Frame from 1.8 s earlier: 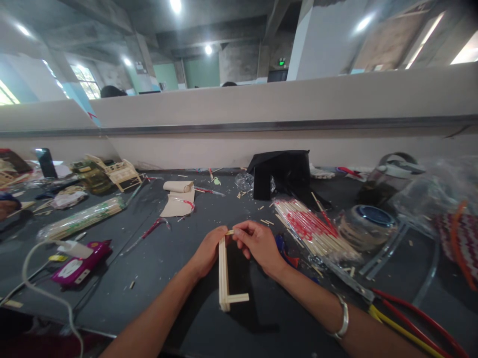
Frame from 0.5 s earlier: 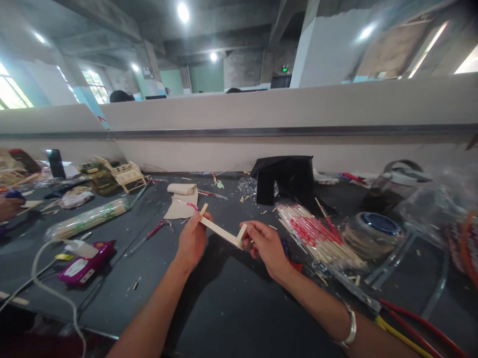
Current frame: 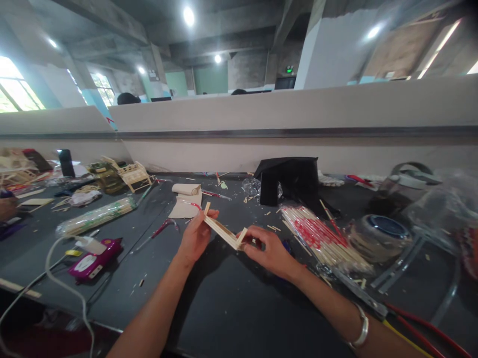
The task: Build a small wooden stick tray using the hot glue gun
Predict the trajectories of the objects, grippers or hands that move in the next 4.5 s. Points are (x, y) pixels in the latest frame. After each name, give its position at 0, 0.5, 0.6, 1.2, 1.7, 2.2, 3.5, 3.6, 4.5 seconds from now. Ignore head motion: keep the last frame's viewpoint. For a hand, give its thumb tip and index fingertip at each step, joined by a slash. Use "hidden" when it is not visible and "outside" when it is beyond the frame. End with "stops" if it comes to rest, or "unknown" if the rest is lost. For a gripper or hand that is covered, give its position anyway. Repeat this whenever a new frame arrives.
wooden stick tray: (223, 233) (225, 260) (229, 273) (234, 277) (235, 278) (234, 278) outside outside outside
blue hot glue gun: (290, 252) (290, 252) (290, 252) (287, 270) (288, 267) (260, 258) (277, 301) (277, 303) (268, 305)
left hand: (204, 211)/(212, 212) (210, 226)/(216, 227) (205, 234)/(209, 233) (210, 251)/(213, 247) (212, 257)/(215, 247) (211, 256)/(214, 247) (244, 287)/(249, 283) (245, 287)/(250, 284) (243, 284)/(248, 282)
right hand: (245, 245)/(238, 244) (246, 283)/(244, 282) (250, 290)/(252, 293) (288, 286)/(286, 262) (295, 275)/(293, 264) (255, 272)/(256, 265) (282, 333)/(294, 326) (281, 339)/(295, 328) (275, 337)/(292, 326)

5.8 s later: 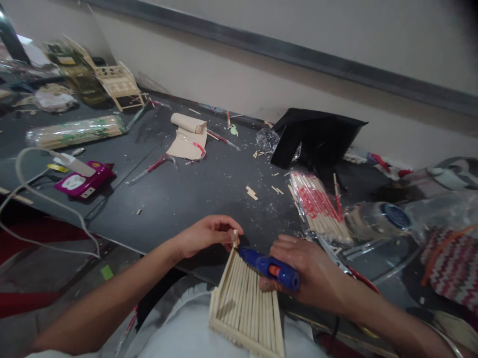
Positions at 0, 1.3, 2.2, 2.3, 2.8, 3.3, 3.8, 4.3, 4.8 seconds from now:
wooden stick tray: (247, 303) (249, 306) (249, 307) (249, 307) (249, 311) (247, 296) (239, 253) stops
blue hot glue gun: (270, 267) (272, 270) (273, 270) (273, 270) (273, 273) (294, 233) (276, 227) (276, 232) (276, 231)
left hand: (242, 237)/(245, 235) (243, 237)/(245, 236) (241, 238)/(247, 236) (241, 238)/(246, 235) (241, 241)/(248, 237) (235, 232)/(240, 228) (221, 221)/(232, 213) (222, 223)/(231, 219) (218, 225)/(232, 215)
right hand: (260, 281)/(276, 275) (260, 283)/(280, 279) (260, 283)/(282, 280) (261, 282)/(282, 280) (259, 289)/(280, 281) (281, 246)/(297, 241) (267, 233)/(278, 232) stops

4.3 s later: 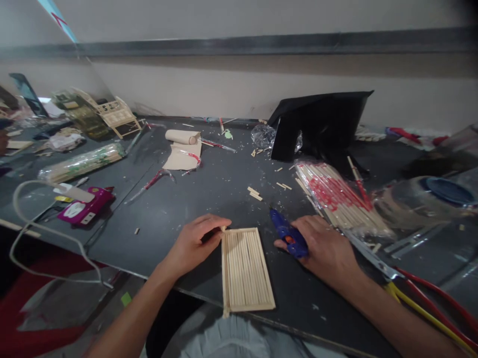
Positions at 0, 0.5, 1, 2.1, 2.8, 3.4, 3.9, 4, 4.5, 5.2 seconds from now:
wooden stick tray: (246, 268) (248, 269) (246, 271) (240, 277) (242, 276) (244, 270) (251, 273) (260, 267) (280, 209) (251, 167)
blue hot glue gun: (288, 235) (288, 234) (289, 237) (293, 254) stops
left hand: (221, 232)/(231, 225) (218, 234)/(231, 221) (213, 237)/(223, 211) (215, 242)/(213, 199) (215, 241)/(218, 202) (220, 246)/(218, 229) (222, 255)/(224, 226) (220, 252)/(228, 220) (252, 183)/(276, 197) (246, 177)/(249, 164)
right hand: (280, 237)/(293, 235) (279, 238)/(291, 231) (281, 251)/(284, 226) (221, 232)/(213, 231) (220, 232)/(215, 233) (261, 288)/(257, 270) (282, 276)/(262, 249) (295, 262)/(273, 235) (297, 188)/(280, 171) (267, 202)/(261, 191)

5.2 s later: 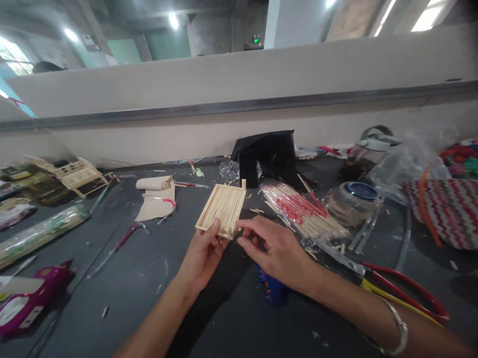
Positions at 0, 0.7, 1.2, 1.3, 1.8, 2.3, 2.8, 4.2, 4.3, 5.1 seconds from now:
wooden stick tray: (222, 209) (227, 210) (221, 210) (218, 208) (234, 223) (207, 227) (202, 226) (209, 230) (209, 230) (204, 223)
left hand: (220, 218)/(221, 204) (228, 226)/(228, 214) (221, 221)/(220, 208) (220, 220)/(215, 204) (215, 225)/(237, 217) (209, 223)/(228, 217) (222, 236)/(226, 217) (243, 257)/(233, 218) (243, 257)/(233, 218) (190, 213)/(217, 204)
right hand: (242, 239)/(234, 229) (235, 242)/(237, 244) (237, 247)/(235, 222) (244, 232)/(242, 217) (248, 221)/(247, 224) (254, 212)/(246, 209) (242, 229)/(240, 219) (244, 227)/(243, 225) (244, 227)/(243, 225) (244, 234)/(241, 219)

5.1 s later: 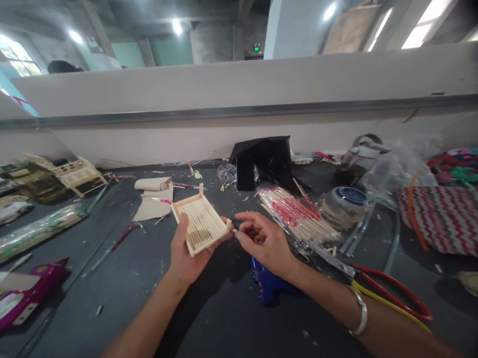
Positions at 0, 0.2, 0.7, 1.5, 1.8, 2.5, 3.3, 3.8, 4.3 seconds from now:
wooden stick tray: (200, 223) (201, 222) (201, 223) (203, 224) (205, 225) (198, 222) (196, 218) (217, 231) (220, 222)
left hand: (187, 213)/(214, 204) (181, 213)/(215, 205) (176, 213)/(219, 208) (182, 216)/(215, 207) (189, 218)/(217, 209) (179, 215)/(210, 205) (203, 219)/(217, 214) (230, 256)/(228, 225) (200, 231)/(208, 210)
right hand: (239, 234)/(236, 220) (240, 235)/(236, 223) (239, 240)/(232, 230) (235, 246)/(229, 227) (235, 242)/(232, 233) (233, 244)/(229, 226) (223, 241)/(223, 231) (251, 220)/(250, 221) (251, 220)/(253, 223)

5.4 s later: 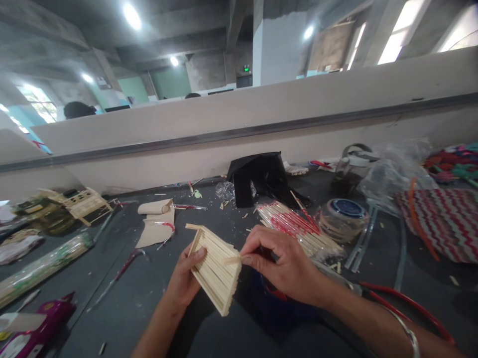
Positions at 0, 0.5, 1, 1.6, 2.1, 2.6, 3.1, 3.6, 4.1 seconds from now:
wooden stick tray: (217, 268) (209, 262) (210, 258) (208, 249) (214, 247) (225, 267) (226, 295) (229, 307) (225, 306)
left hand: (207, 251)/(212, 246) (197, 249)/(198, 241) (196, 250)/(193, 242) (197, 243)/(195, 233) (205, 244)/(203, 232) (184, 251)/(212, 235) (196, 244)/(224, 242) (230, 265)/(232, 250) (225, 271)/(227, 252)
right hand: (244, 256)/(246, 262) (249, 252)/(253, 263) (256, 226)/(263, 243) (250, 251)/(240, 236) (242, 243)/(242, 228) (247, 238)/(245, 232) (242, 249)/(238, 247) (234, 264)/(232, 263) (232, 267)/(230, 265)

